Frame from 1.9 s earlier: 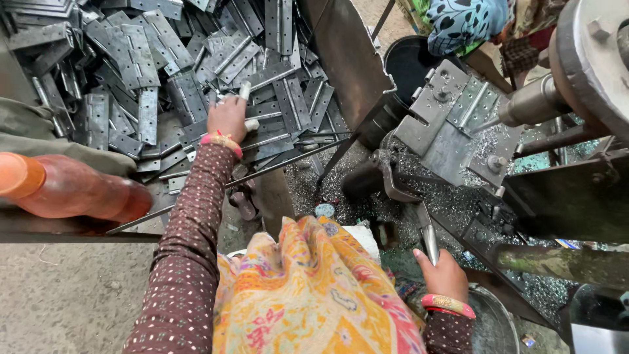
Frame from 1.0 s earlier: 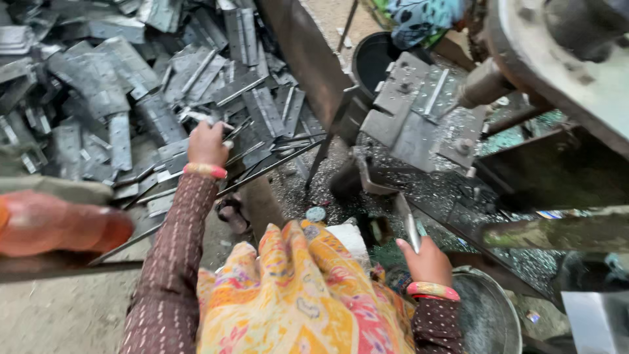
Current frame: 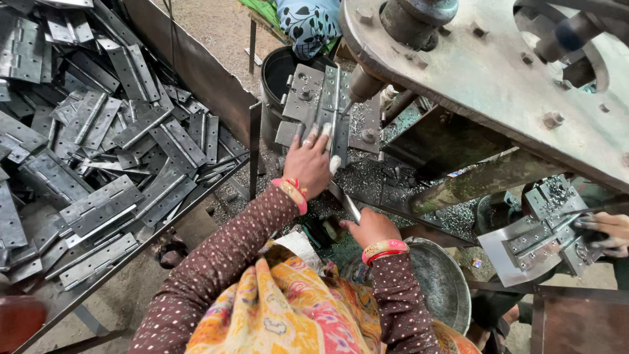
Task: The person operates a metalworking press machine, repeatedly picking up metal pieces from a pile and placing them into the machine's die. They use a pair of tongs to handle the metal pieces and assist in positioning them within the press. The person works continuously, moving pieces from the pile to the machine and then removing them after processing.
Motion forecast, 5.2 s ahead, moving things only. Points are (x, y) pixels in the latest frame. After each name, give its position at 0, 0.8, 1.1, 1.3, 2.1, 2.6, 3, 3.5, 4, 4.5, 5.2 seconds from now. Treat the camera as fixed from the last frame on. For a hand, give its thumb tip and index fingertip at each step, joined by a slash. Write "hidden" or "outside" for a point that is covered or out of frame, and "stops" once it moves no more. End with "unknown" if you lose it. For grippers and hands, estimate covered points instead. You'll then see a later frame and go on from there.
metal press lever handle: (347, 203) (335, 214) (342, 206) (340, 202) (335, 217) (344, 204) (340, 205) (342, 208) (332, 216) (333, 213) (339, 206)
steel hinge: (328, 135) (328, 116) (329, 114) (332, 100) (329, 85) (326, 148) (296, 135) (325, 148) (326, 126) (325, 112) (328, 100)
left hand: (334, 163)/(323, 156) (323, 138)/(321, 130) (322, 146)/(319, 141) (325, 135)/(322, 133) (320, 121)/(318, 123) (318, 173)/(323, 154) (326, 147)/(324, 136) (340, 175)/(314, 156) (320, 155)/(315, 148) (317, 143)/(314, 139) (314, 139)/(312, 140)
right hand: (343, 224)/(365, 224) (338, 235)/(354, 235) (339, 229)/(358, 229) (338, 226)/(356, 229) (333, 235)/(349, 235) (343, 213)/(359, 216) (340, 215)/(356, 218) (338, 219)/(356, 219) (331, 236)/(346, 238) (330, 239)/(345, 241) (338, 231)/(355, 230)

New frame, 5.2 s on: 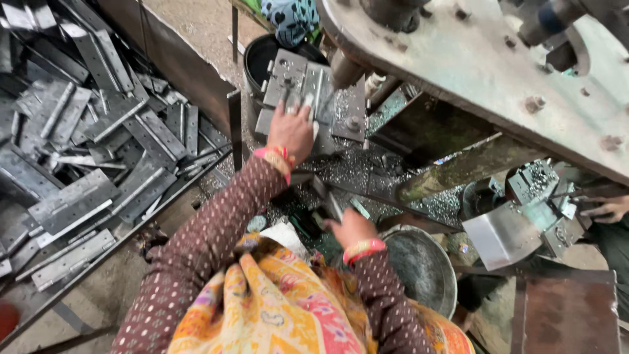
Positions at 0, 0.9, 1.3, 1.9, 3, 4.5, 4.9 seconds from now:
metal press lever handle: (329, 201) (343, 205) (347, 202) (342, 204) (329, 212) (335, 201) (334, 200)
steel hinge: (157, 138) (157, 138) (163, 125) (309, 132) (321, 104) (317, 113) (319, 141)
left hand: (303, 132)/(301, 134) (217, 119)/(200, 112) (171, 128)/(142, 117) (323, 150)/(301, 133) (315, 136)/(312, 126) (317, 154)/(311, 147) (326, 149)/(326, 142)
right hand: (328, 226)/(345, 224) (338, 227)/(355, 229) (344, 221)/(364, 223) (337, 226)/(358, 226) (325, 232)/(341, 235) (331, 221)/(352, 223) (331, 220)/(352, 222)

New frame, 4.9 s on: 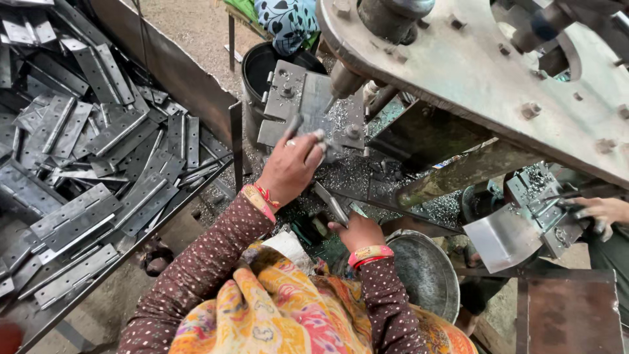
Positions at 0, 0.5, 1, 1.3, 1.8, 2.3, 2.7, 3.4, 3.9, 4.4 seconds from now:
metal press lever handle: (332, 204) (333, 207) (322, 220) (330, 201) (325, 211) (324, 214) (331, 215) (341, 211) (345, 216) (337, 212)
steel hinge: (314, 145) (296, 132) (313, 130) (316, 117) (313, 115) (316, 101) (323, 85) stops
steel hinge: (144, 202) (144, 202) (144, 202) (144, 202) (144, 202) (144, 202) (144, 202) (144, 202) (152, 177) (284, 111)
left hand: (322, 153)/(322, 146) (304, 150)/(280, 119) (309, 155)/(303, 146) (308, 145)/(304, 139) (306, 149)/(304, 142) (310, 145)/(306, 145) (323, 127)/(318, 124) (167, 205)/(133, 178) (148, 187)/(143, 178) (297, 134)/(285, 111)
right hand: (329, 223)/(351, 224) (330, 227)/(350, 228) (321, 236)/(335, 236) (331, 227)/(347, 227) (324, 232)/(339, 233) (323, 232)/(338, 232) (330, 234)/(344, 236) (340, 232)/(358, 235) (341, 237)/(357, 239) (336, 236)/(353, 235)

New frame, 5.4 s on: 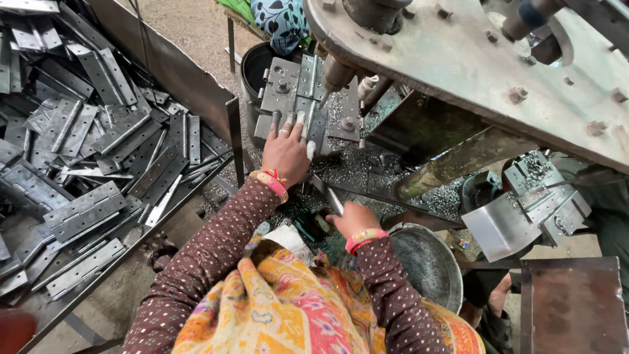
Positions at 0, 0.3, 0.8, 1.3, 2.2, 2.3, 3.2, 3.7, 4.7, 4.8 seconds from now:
metal press lever handle: (329, 196) (325, 211) (323, 214) (321, 214) (334, 196) (329, 192) (330, 199) (330, 200) (325, 208) (329, 200)
steel hinge: (310, 124) (311, 122) (311, 112) (310, 100) (310, 106) (308, 124) (291, 121) (310, 130) (311, 108) (311, 105)
left hand: (303, 154)/(299, 140) (305, 150)/(302, 140) (304, 142)/(301, 137) (304, 136)/(302, 134) (307, 143)/(305, 145) (312, 161)/(308, 146) (303, 145)/(275, 121) (318, 155)/(305, 143) (307, 143)/(305, 137) (307, 139)/(303, 136)
right hand: (329, 218)/(346, 218) (326, 235)/(340, 235) (320, 233)/(335, 236) (319, 234)/(334, 235) (336, 209)/(352, 210) (338, 199)/(351, 199) (338, 208)/(349, 201) (329, 210)/(344, 201) (326, 230)/(338, 227) (330, 223)/(346, 221)

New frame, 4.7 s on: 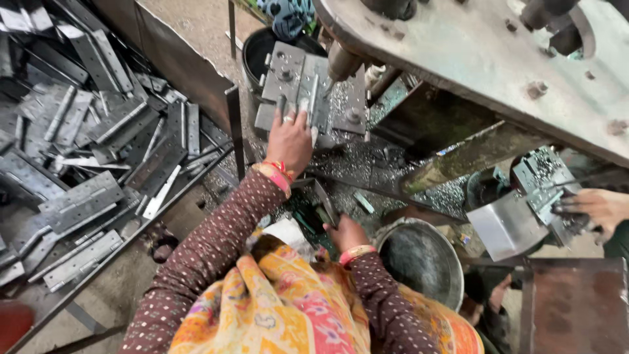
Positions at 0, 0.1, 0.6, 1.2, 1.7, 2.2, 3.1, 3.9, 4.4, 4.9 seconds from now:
metal press lever handle: (325, 203) (330, 195) (328, 202) (335, 200) (342, 200) (341, 200) (338, 200) (333, 196) (324, 202) (321, 204)
steel hinge: (313, 100) (312, 97) (316, 89) (311, 76) (311, 76) (311, 76) (311, 76) (311, 76) hidden hidden
steel hinge: (156, 165) (156, 165) (156, 165) (156, 165) (166, 160) (253, 121) (312, 137) (308, 110) (309, 107) (310, 90)
left hand: (308, 137)/(305, 131) (308, 133)/(304, 129) (309, 127)/(306, 124) (303, 142)/(299, 136) (164, 171)/(159, 170) (296, 150)/(293, 137) (317, 170)/(311, 146) (304, 143)/(302, 136) (303, 138)/(302, 132) (304, 131)/(301, 129)
right hand: (325, 225)/(338, 222) (330, 217)/(346, 215) (326, 218)/(343, 219) (334, 223)/(349, 222) (339, 222)/(355, 222) (336, 217)/(356, 219) (333, 220)/(354, 219) (332, 217)/(350, 216) (326, 222)/(343, 221) (322, 224)/(336, 224)

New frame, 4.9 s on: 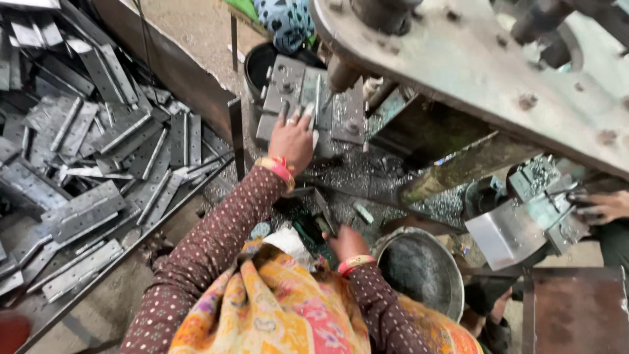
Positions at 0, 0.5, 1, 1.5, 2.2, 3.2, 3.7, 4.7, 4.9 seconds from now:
metal press lever handle: (324, 211) (326, 212) (338, 207) (332, 206) (328, 209) (324, 208) (330, 199) (327, 202) (324, 207)
steel hinge: (316, 99) (319, 85) (314, 157) (291, 131) (313, 121) (309, 127) (312, 128) (313, 113) (315, 98)
left hand: (309, 140)/(306, 137) (309, 120)/(307, 121) (306, 180)/(310, 166) (308, 145)/(306, 131) (311, 153)/(306, 139) (308, 157)/(303, 142) (309, 158)/(304, 146) (306, 148)/(303, 143) (311, 134)/(309, 128)
right hand: (324, 232)/(339, 232) (324, 237)/(338, 241) (334, 217)/(352, 215) (331, 220)/(350, 218) (328, 230)/(342, 227) (324, 231)/(340, 229) (331, 222)/(345, 219) (330, 226)/(345, 223) (323, 232)/(338, 235)

